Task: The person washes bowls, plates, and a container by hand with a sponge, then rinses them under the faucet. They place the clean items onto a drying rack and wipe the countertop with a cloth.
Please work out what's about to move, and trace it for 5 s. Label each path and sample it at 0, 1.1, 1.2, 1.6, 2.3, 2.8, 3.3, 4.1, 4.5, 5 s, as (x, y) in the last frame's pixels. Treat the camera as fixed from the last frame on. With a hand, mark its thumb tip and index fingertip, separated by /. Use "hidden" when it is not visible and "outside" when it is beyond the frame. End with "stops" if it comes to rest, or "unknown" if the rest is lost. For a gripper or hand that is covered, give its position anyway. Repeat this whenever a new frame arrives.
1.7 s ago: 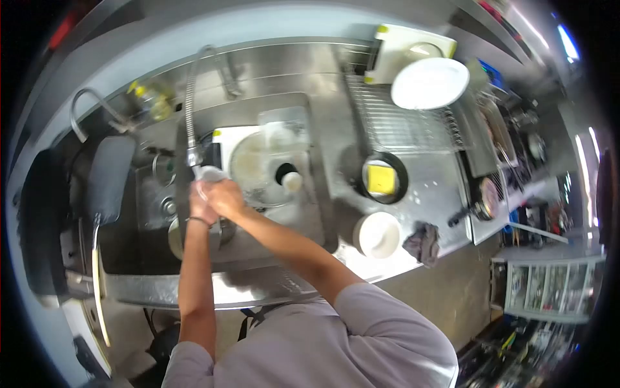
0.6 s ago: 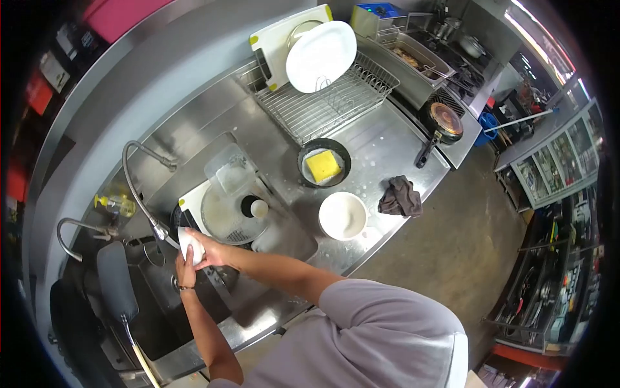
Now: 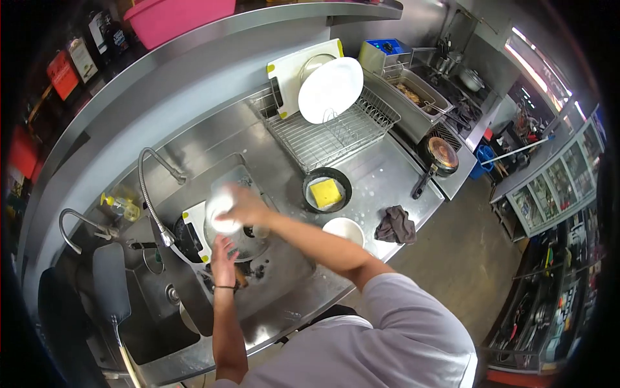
small white bowl: (224, 212) (313, 140) stops
small white bowl: (343, 233) (339, 243) (338, 242) (326, 249) (226, 310) (202, 340) (219, 330) (195, 268) (188, 260) (193, 254)
small white bowl: (343, 232) (341, 240) (340, 240) (329, 247) (224, 311) (198, 341) (219, 331) (195, 267) (208, 259) (259, 239)
small white bowl: (343, 233) (340, 241) (340, 241) (328, 248) (226, 311) (200, 340) (219, 331) (195, 267) (209, 264) (257, 243)
dark gray cloth: (395, 226) (388, 226) (388, 222) (375, 165) (316, 248) (228, 340) (378, 227) stops
left hand: (216, 244)/(221, 235) (318, 229)/(313, 230) (327, 233)/(321, 232) (315, 254)/(315, 246) (219, 324)/(216, 313) (197, 354)/(194, 343) (214, 342)/(214, 334) (174, 272)/(181, 268) (186, 263)/(184, 266) (193, 267)/(181, 250)
right hand: (221, 217)/(229, 186) (392, 225)/(394, 208) (389, 227)/(389, 212) (372, 171)/(371, 161) (323, 253)/(317, 244) (236, 364)/(221, 355) (361, 246)/(356, 230) (201, 268)/(199, 266) (208, 252)/(203, 252) (257, 241)/(251, 240)

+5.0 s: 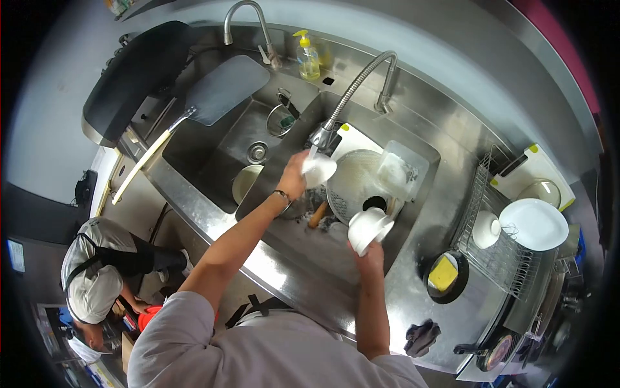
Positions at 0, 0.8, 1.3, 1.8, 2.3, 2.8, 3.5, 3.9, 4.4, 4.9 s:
small white bowl: (319, 170) (321, 167) (312, 170) (320, 170) (341, 167) (503, 219) (491, 228) stops
small white bowl: (371, 231) (378, 277) (378, 271) (368, 264) (352, 267) (347, 269) (348, 269) (350, 269) (348, 266) (341, 261)
small white bowl: (366, 231) (375, 275) (375, 269) (362, 264) (350, 266) (347, 269) (348, 269) (350, 269) (348, 266) (341, 261)
white oval plate: (534, 224) (534, 224) (534, 224) (534, 224) (534, 224) (534, 224) (535, 225) (568, 200) (570, 202) (556, 225)
left hand: (305, 176)/(316, 155) (305, 170)/(318, 153) (295, 167)/(308, 168) (304, 182)/(312, 156) (326, 175)/(355, 163) (499, 223)/(513, 237) (543, 223)/(549, 204) (580, 203)/(584, 181) (585, 212)/(593, 192) (574, 230)/(582, 220)
right hand: (369, 231)/(366, 221) (387, 263)/(381, 254) (383, 266)/(377, 254) (371, 267)/(370, 254) (360, 270)/(361, 258) (355, 271)/(355, 253) (358, 273)/(358, 252) (359, 275)/(360, 252) (357, 272)/(358, 249) (350, 268)/(354, 245)

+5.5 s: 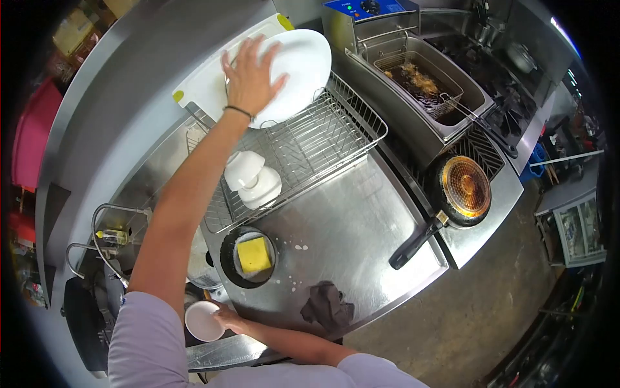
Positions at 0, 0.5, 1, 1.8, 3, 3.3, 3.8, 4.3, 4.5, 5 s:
small white bowl: (205, 320) (206, 320) (210, 320) (216, 320) (169, 300) (164, 301) (156, 302) (133, 300) (136, 299) (146, 295)
small white bowl: (205, 320) (206, 320) (210, 320) (217, 320) (172, 299) (166, 303) (160, 306) (157, 305) (160, 305) (157, 294)
white cutting board with green corners: (221, 76) (221, 76) (221, 76) (241, 77) (246, 80) stops
left hand: (284, 73)/(278, 46) (296, 173)/(302, 147) (302, 147)/(297, 130) (185, 85)/(184, 95) (150, 292)/(160, 285) (151, 295)/(160, 291) (145, 301)/(149, 295) (147, 305)/(154, 295) (148, 304)/(156, 294) (170, 290)/(170, 282)
right hand: (212, 317)/(207, 299) (214, 317)/(209, 302) (206, 312)/(206, 297) (217, 316)/(209, 301) (174, 292)/(175, 283) (161, 288)/(162, 284) (156, 300)/(161, 293) (141, 294)/(130, 294) (141, 290)/(130, 288) (149, 294)/(148, 283)

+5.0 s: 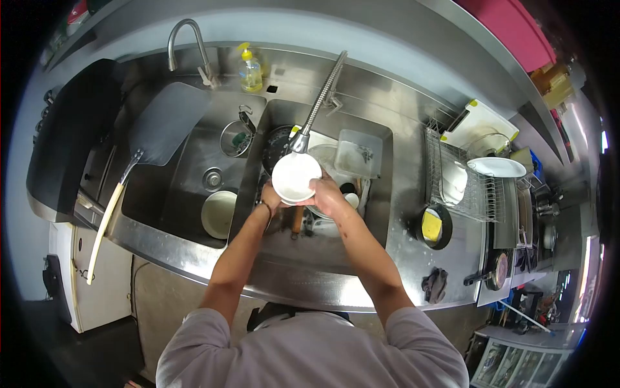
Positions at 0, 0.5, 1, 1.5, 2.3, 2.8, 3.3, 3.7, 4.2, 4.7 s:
small white bowl: (296, 178) (347, 186) (288, 171) (294, 182) (451, 169) (457, 178) stops
small white bowl: (286, 182) (290, 168) (279, 201) (281, 199) (290, 192) (293, 183) (316, 191) (455, 160) (445, 151) (445, 151)
dark gray cloth: (434, 284) (434, 284) (434, 284) (434, 284) (434, 284) (434, 284) (434, 284) (434, 284) (434, 284) (446, 258)
black dish with yellow sponge: (434, 226) (434, 226) (434, 226) (434, 226) (434, 226) (434, 226) (434, 226) (434, 226) (434, 226) (417, 221)
left hand: (280, 185)/(281, 176) (283, 175)/(288, 165) (270, 195)/(278, 194) (279, 204)/(282, 188) (284, 203)/(279, 183) (291, 190)/(285, 176) (328, 201)/(327, 197) (294, 176)/(296, 178) (417, 217)/(410, 210) (399, 216)/(400, 207)
right hand: (310, 181)/(308, 167) (353, 196)/(358, 180) (297, 179)/(294, 172) (314, 188)/(305, 163) (454, 173)/(449, 157) (444, 179)/(445, 170) (327, 209)/(335, 176) (452, 174)/(465, 146) (463, 184)/(472, 172) (454, 255)/(461, 249)

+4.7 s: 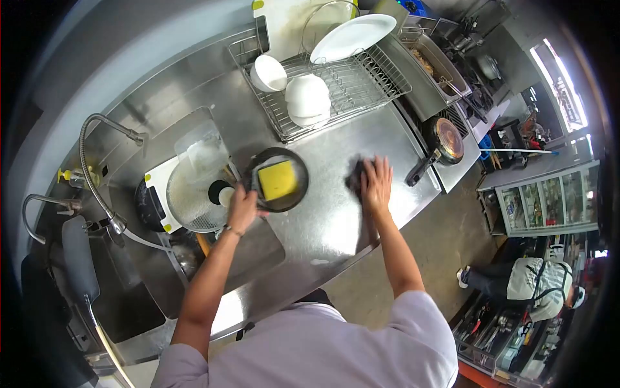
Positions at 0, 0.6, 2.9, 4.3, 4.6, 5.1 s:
dark gray cloth: (360, 178) (299, 179) (181, 233) (171, 239) (242, 152) (250, 145)
black dish with yellow sponge: (278, 179) (174, 222) (339, 182) stops
left hand: (253, 191)/(253, 179) (164, 245)/(161, 231) (163, 244)/(178, 238) (152, 230)/(156, 231) (170, 241)/(173, 241) (211, 253)/(211, 252)
right hand: (365, 172)/(369, 159) (305, 179)/(296, 167) (167, 222)/(168, 221) (170, 244)/(173, 235) (236, 164)/(236, 139) (200, 174)/(197, 166)

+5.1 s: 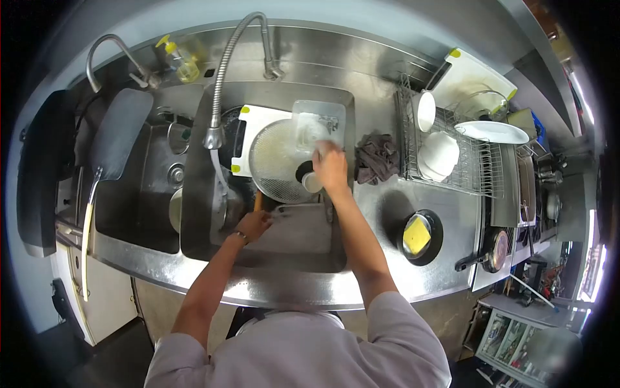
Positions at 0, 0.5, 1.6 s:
small white bowl: (423, 111) (434, 116) (429, 139)
left hand: (269, 222)/(267, 219) (255, 221)/(252, 217) (257, 221)/(254, 219)
right hand: (322, 151)/(324, 142) (414, 92)/(431, 91) (436, 147)/(427, 124)

